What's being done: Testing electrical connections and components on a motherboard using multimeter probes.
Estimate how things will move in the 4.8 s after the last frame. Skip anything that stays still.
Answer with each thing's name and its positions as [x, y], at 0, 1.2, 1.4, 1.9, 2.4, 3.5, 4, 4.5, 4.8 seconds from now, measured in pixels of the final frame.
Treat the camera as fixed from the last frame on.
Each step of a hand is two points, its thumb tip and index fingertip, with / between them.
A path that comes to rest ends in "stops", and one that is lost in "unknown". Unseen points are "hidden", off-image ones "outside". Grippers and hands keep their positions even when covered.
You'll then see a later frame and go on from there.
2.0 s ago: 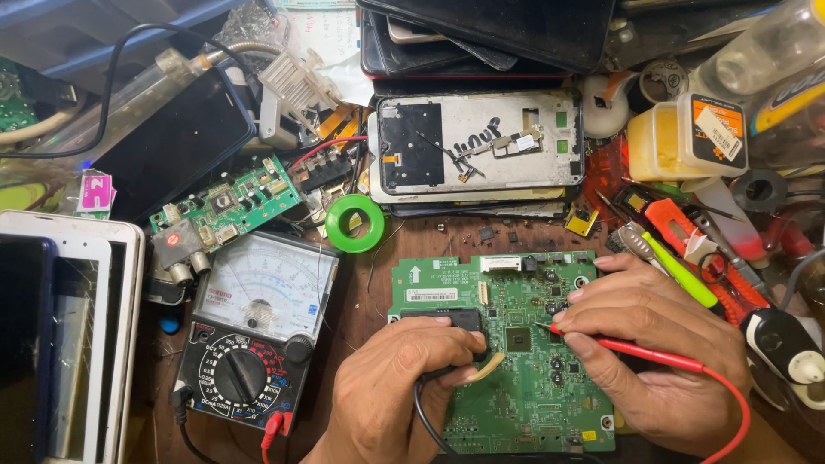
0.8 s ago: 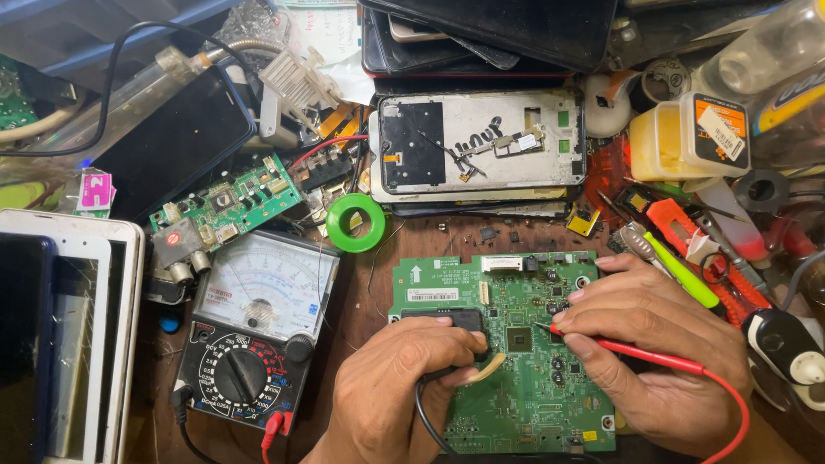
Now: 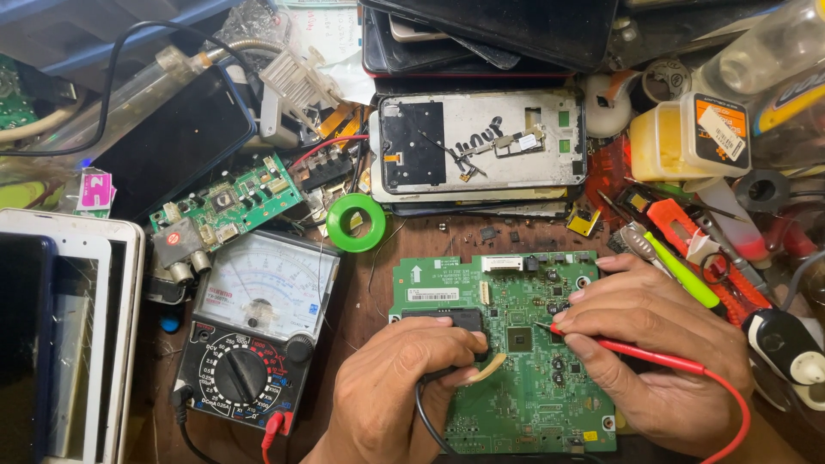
left hand: [459, 372]/[469, 361] [462, 368]/[469, 356] [460, 368]/[471, 356] [460, 367]/[471, 359] [463, 366]/[468, 362] [462, 377]/[463, 368] [460, 377]/[467, 374] [447, 386]/[471, 369] [454, 390]/[473, 372]

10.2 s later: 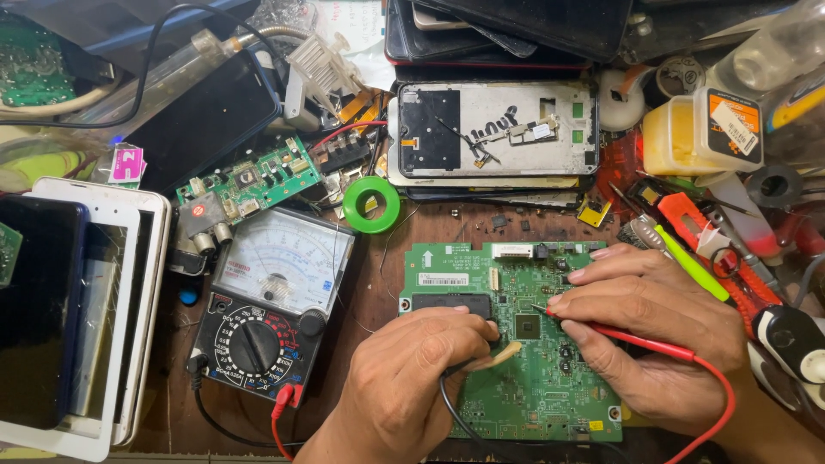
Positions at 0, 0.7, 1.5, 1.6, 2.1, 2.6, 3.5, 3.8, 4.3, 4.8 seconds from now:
red multimeter probe: [620, 335] [619, 335] [620, 335] [619, 335] [620, 334] [620, 335] [622, 336] [617, 350] [609, 349] [609, 348]

